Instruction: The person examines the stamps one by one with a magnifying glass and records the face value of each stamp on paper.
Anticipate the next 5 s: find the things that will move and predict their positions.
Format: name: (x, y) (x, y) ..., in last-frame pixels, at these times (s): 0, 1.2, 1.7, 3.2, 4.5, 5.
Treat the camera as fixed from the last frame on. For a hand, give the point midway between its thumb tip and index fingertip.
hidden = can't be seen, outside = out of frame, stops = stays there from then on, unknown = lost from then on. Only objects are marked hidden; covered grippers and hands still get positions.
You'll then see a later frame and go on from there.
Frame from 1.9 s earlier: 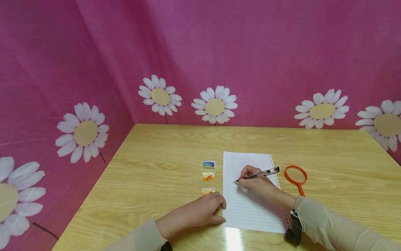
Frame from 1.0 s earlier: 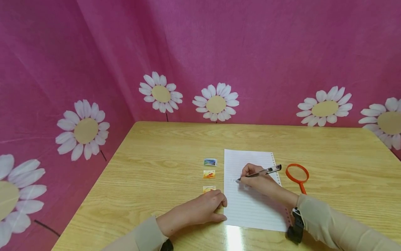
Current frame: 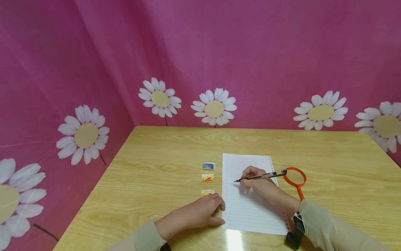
black and clear pen: (261, 177) (271, 179) (279, 178) (305, 177) (334, 179) (346, 180)
right hand: (242, 178) (251, 178) (258, 177) (278, 173) (302, 171) (312, 170)

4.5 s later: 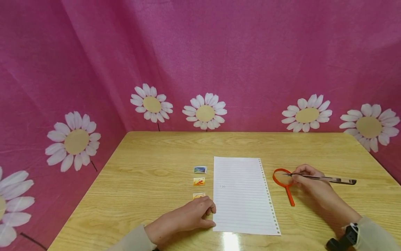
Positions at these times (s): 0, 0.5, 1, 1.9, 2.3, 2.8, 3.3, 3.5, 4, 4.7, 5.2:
black and clear pen: (320, 178) (330, 179) (337, 180) (338, 177) (339, 178) (322, 181) (319, 184) (317, 189) (310, 194) (312, 195) (304, 192)
left hand: (216, 216) (216, 216) (216, 215) (216, 215) (216, 216) (216, 216) (216, 216) (216, 216) (216, 216) (216, 214) (209, 194)
right hand: (290, 171) (299, 171) (306, 170) (306, 168) (308, 167) (315, 163) (312, 164) (306, 168) (296, 172) stops

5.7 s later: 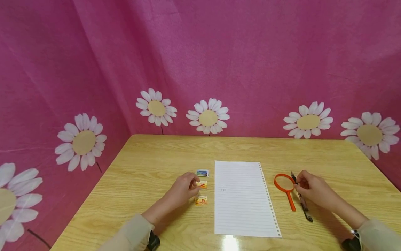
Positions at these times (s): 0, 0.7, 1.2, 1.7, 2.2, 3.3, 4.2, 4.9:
orange magnifying glass: (287, 190) (287, 190) (287, 190) (287, 188) (287, 187) (281, 184) (275, 183) (264, 183)
right hand: (294, 183) (290, 193) (288, 197) (288, 196) (292, 194) (289, 189) (283, 188) (272, 187)

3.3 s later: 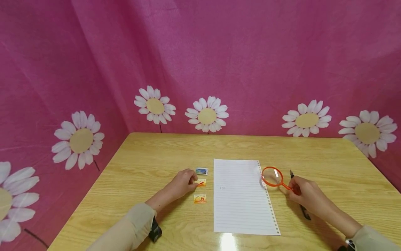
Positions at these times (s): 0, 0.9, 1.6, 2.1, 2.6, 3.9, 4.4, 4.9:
orange magnifying glass: (280, 183) (274, 181) (263, 181) (254, 181) (246, 181) (223, 182) (218, 182) (217, 182)
right hand: (288, 187) (282, 186) (272, 185) (263, 184) (254, 183) (233, 181) (227, 181) (227, 181)

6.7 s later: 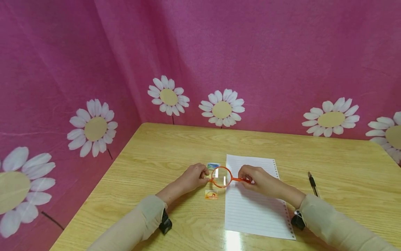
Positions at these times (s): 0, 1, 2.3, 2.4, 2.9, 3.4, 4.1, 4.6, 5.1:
orange magnifying glass: (231, 179) (243, 179) (262, 181) (264, 181) (271, 182) (280, 183) (292, 186) (299, 187) (301, 182)
right hand: (242, 179) (252, 180) (271, 182) (273, 183) (279, 185) (289, 185) (301, 189) (308, 190) (309, 187)

